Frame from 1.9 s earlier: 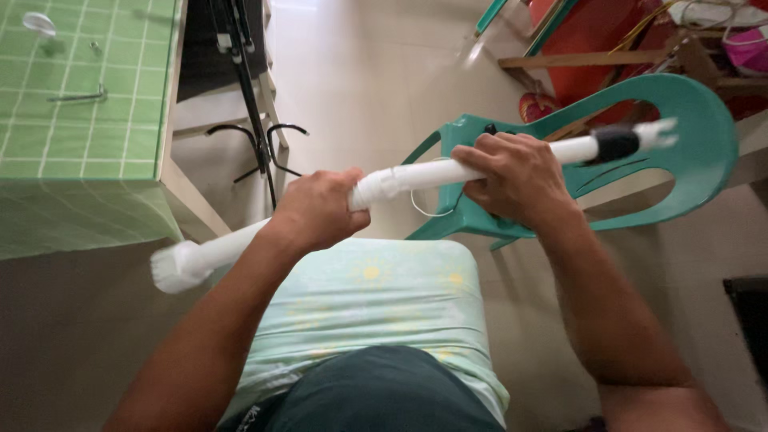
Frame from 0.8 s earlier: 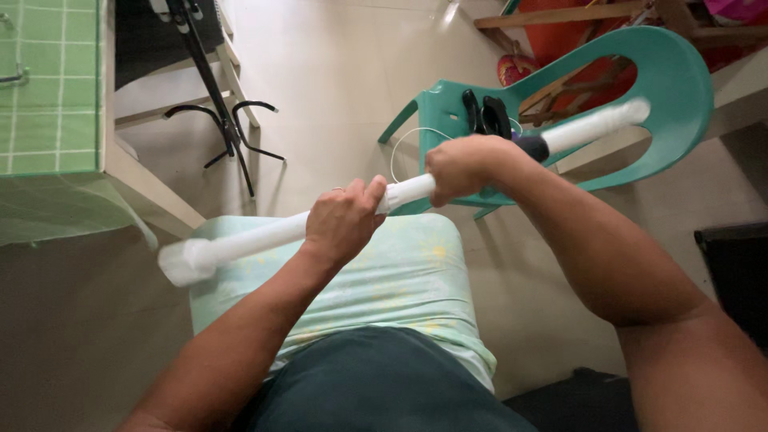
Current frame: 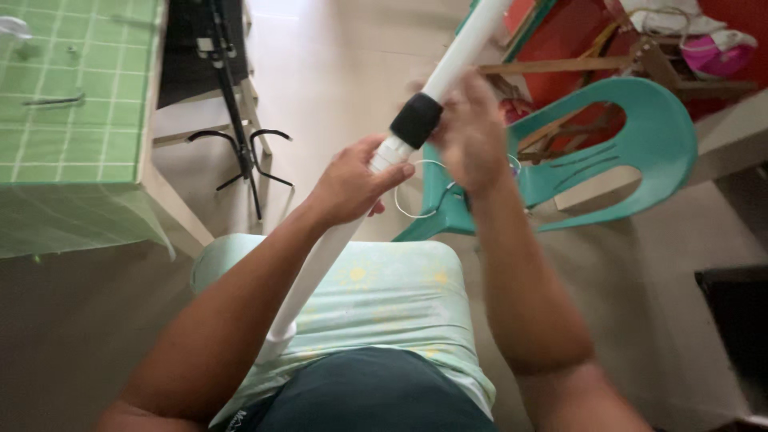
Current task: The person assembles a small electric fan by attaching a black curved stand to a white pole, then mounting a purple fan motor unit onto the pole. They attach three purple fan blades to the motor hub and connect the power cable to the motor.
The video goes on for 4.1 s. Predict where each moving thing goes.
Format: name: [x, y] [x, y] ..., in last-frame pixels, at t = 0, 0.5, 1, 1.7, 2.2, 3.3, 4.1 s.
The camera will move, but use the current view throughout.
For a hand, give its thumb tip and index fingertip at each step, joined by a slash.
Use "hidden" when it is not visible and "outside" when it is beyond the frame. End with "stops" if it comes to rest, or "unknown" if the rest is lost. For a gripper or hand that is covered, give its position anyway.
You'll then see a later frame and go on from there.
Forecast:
white fan pole with black collar: [390, 154] [384, 175] [405, 171] [414, 164] [426, 151] [427, 138] [423, 146]
left hand: [411, 171]/[401, 150] [382, 212]/[373, 203] [391, 217]/[389, 181] [395, 239]/[373, 187] [377, 235]/[360, 210] [375, 236]/[363, 209] [377, 192]/[389, 213]
right hand: [458, 86]/[446, 68] [396, 136]/[396, 133] [420, 143]/[404, 136] [411, 145]/[410, 146] [423, 132]/[421, 140] [426, 120]/[425, 122] [430, 142]/[426, 129]

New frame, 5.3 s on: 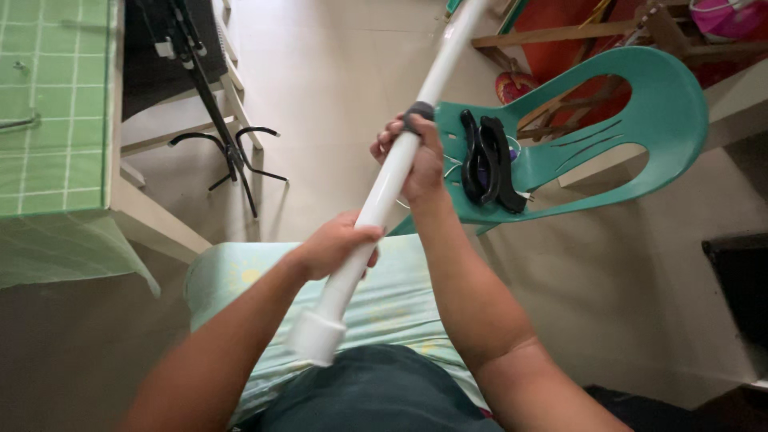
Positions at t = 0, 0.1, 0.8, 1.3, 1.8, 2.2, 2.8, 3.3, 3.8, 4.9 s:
white fan pole with black collar: [408, 142] [401, 139] [407, 141] [399, 144] [387, 185] [404, 208] [404, 192] [401, 218] [373, 220] [373, 231]
black curved stand leg: [499, 162] [499, 162] [499, 162] [499, 162] [499, 162] [499, 162] [493, 153] [492, 142] [480, 136] [482, 157]
left hand: [382, 230]/[381, 233] [359, 227]/[340, 209] [373, 234]/[353, 216] [402, 222]/[403, 206] [389, 238]/[394, 184] [412, 218]/[411, 190] [415, 207]/[405, 182] [410, 236]/[398, 201] [392, 231]/[382, 209] [397, 230]/[384, 215]
right hand: [415, 121]/[404, 122] [394, 119]/[396, 125] [402, 117]/[401, 123] [398, 117]/[387, 125] [384, 152]/[375, 170] [413, 183]/[418, 184] [499, 199]/[509, 186] [524, 161]/[491, 159] [433, 198]/[430, 162] [412, 210]/[412, 185]

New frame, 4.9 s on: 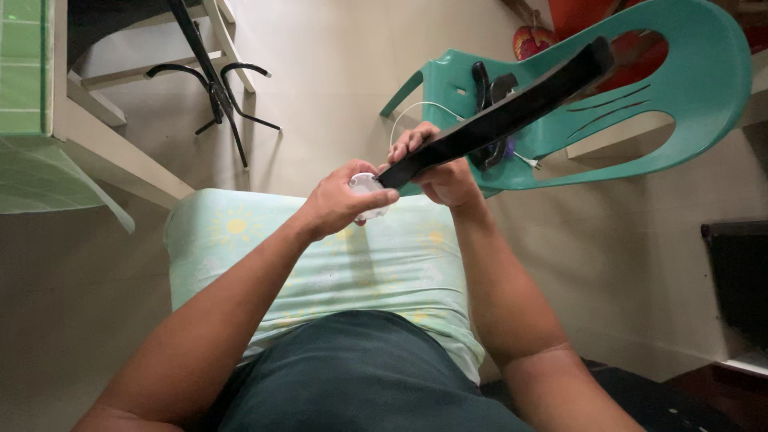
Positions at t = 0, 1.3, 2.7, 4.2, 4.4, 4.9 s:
white fan pole with black collar: [368, 196] [361, 208] [347, 149] [345, 136] stops
black curved stand leg: [498, 120] [422, 89] [390, 11] [328, 15] [334, 14] [337, 17]
black curved stand leg: [481, 96] [481, 96] [490, 142] [449, 130] stops
left hand: [394, 196]/[382, 180] [361, 172]/[351, 200] [353, 95]/[349, 111] [354, 110]/[338, 112] [355, 112]/[338, 113] [369, 124]/[339, 115]
right hand: [413, 175]/[416, 147] [370, 174]/[363, 176] [527, 165]/[536, 140] [503, 142]/[491, 98] [507, 134]/[493, 94] [500, 139]/[488, 102]

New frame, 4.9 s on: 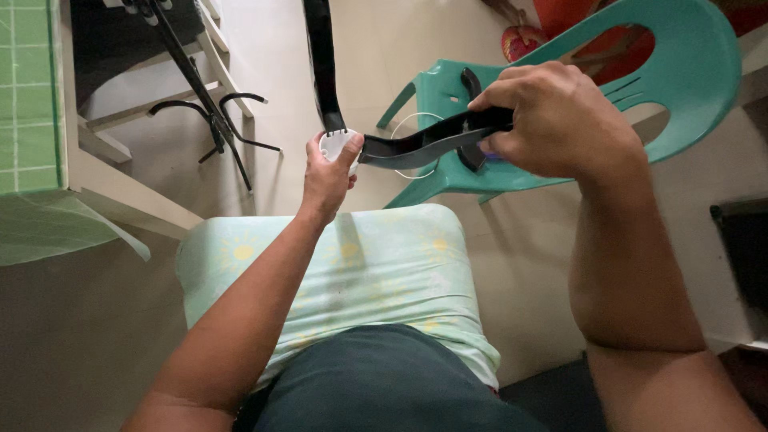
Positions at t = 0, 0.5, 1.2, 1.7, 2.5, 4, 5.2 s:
white fan pole with black collar: [341, 154] [347, 158] [348, 169] [362, 169] [365, 159] [355, 139] [367, 135]
black curved stand leg: [320, 50] [333, 55] [298, 54] [240, 45] [260, 74] [257, 104] [258, 90]
black curved stand leg: [439, 138] [440, 148] [447, 107] [417, 54] [416, 53] [367, 39] [389, 48]
black curved stand leg: [472, 96] [472, 96] [472, 96] [472, 96] [531, 51] [488, 124] [494, 144]
left hand: [363, 141]/[334, 134] [368, 147]/[340, 137] [369, 151]/[324, 132] [350, 124]/[343, 125] [358, 128]/[357, 130] [345, 129]/[339, 129] [365, 134]/[353, 128]
right hand: [489, 144]/[474, 111] [482, 155]/[468, 126] [425, 170]/[447, 118] [436, 132]/[449, 108] [468, 145]/[476, 130] [402, 153]/[412, 131] [393, 170]/[406, 154]

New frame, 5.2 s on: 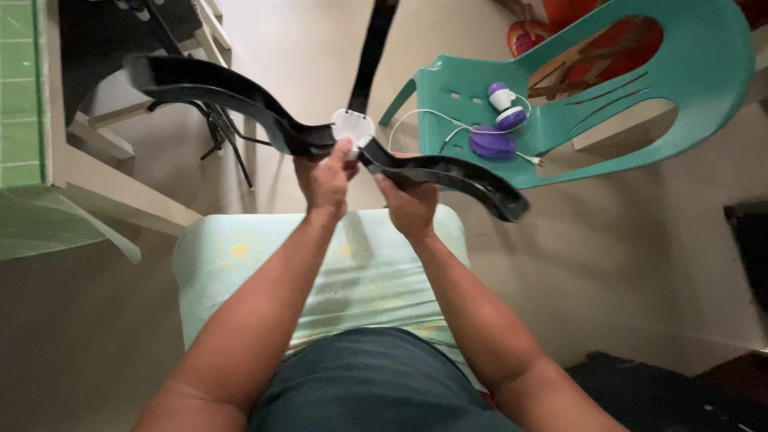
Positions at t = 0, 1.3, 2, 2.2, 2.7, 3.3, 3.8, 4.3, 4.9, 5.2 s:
white fan pole with black collar: [350, 142] [378, 158] [328, 154] [338, 163] [347, 176] [368, 172] [351, 156] [338, 158] [355, 146] [353, 124]
black curved stand leg: [234, 96] [284, 85] [330, 128] [323, 117] [307, 125] [330, 75] [314, 65] [296, 61] [274, 34] [258, 7]
black curved stand leg: [372, 50] [433, 63] [480, 120] [484, 120] [472, 118] [445, 87] [446, 86] [432, 101] [455, 56] [454, 56]
black curved stand leg: [446, 172] [453, 231] [414, 277] [401, 283] [429, 269] [472, 204] [415, 192] [369, 210] [376, 217] [342, 210]
left hand: [348, 140]/[336, 134] [371, 159]/[364, 153] [374, 173]/[348, 149] [372, 176]/[352, 154] [367, 179]/[351, 161] [369, 162]/[361, 161] [364, 164]/[339, 153] [336, 172]/[328, 161] [352, 134]/[350, 138] [365, 125]/[351, 114]
right hand: [377, 177]/[390, 162] [395, 157]/[375, 186] [393, 173]/[374, 191] [386, 211]/[374, 198] [385, 198]/[370, 199] [396, 170]/[382, 180] [366, 168]/[356, 164] [344, 170]/[335, 173] [366, 148]/[364, 150] [376, 145]/[362, 147]

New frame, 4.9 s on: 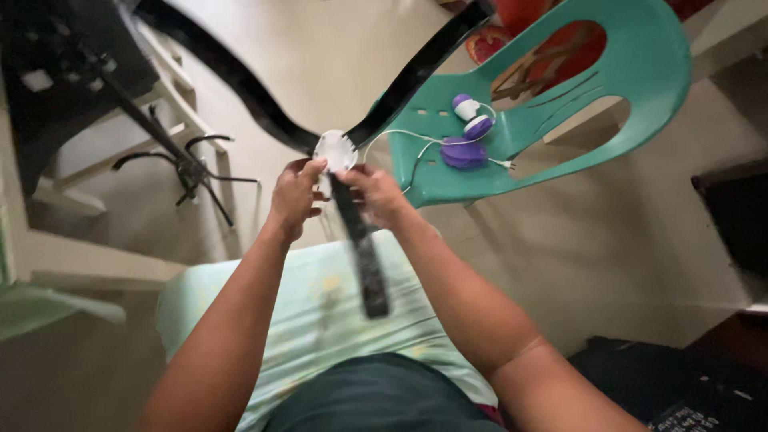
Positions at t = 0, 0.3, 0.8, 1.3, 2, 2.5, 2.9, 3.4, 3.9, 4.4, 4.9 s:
white fan pole with black collar: [329, 172] [323, 151] [327, 38] outside [353, 37] [332, 138] [323, 162] [320, 161] [293, 157] stops
black curved stand leg: [230, 74] [210, 51] outside [265, 24] hidden hidden hidden hidden hidden hidden hidden
black curved stand leg: [415, 72] [415, 71] [470, 106] [398, 141] hidden hidden hidden hidden hidden hidden hidden
black curved stand leg: [359, 240] [319, 242] [332, 189] hidden hidden hidden hidden hidden hidden hidden hidden
purple and white fan motor with cord: [472, 115] [472, 115] [472, 115] [472, 115] [472, 115] [472, 115] [479, 104] [495, 95] [477, 83] outside outside
left hand: [323, 162]/[323, 164] [335, 151]/[320, 140] [365, 88]/[337, 34] [358, 32]/[382, 7] [363, 30]/outside [353, 124]/[339, 116] [327, 149]/[315, 135] [325, 149]/[310, 137] [329, 198]/[269, 147] [100, 221]/[82, 199] [6, 302]/[16, 275]
right hand: [341, 173]/[339, 172] [350, 168]/[337, 170] [384, 206]/[376, 189] outside [333, 77]/[337, 64] [383, 141]/[390, 125] [466, 128]/[495, 105] [480, 116]/[504, 102] [465, 152]/[486, 85] [150, 226]/[150, 188] outside

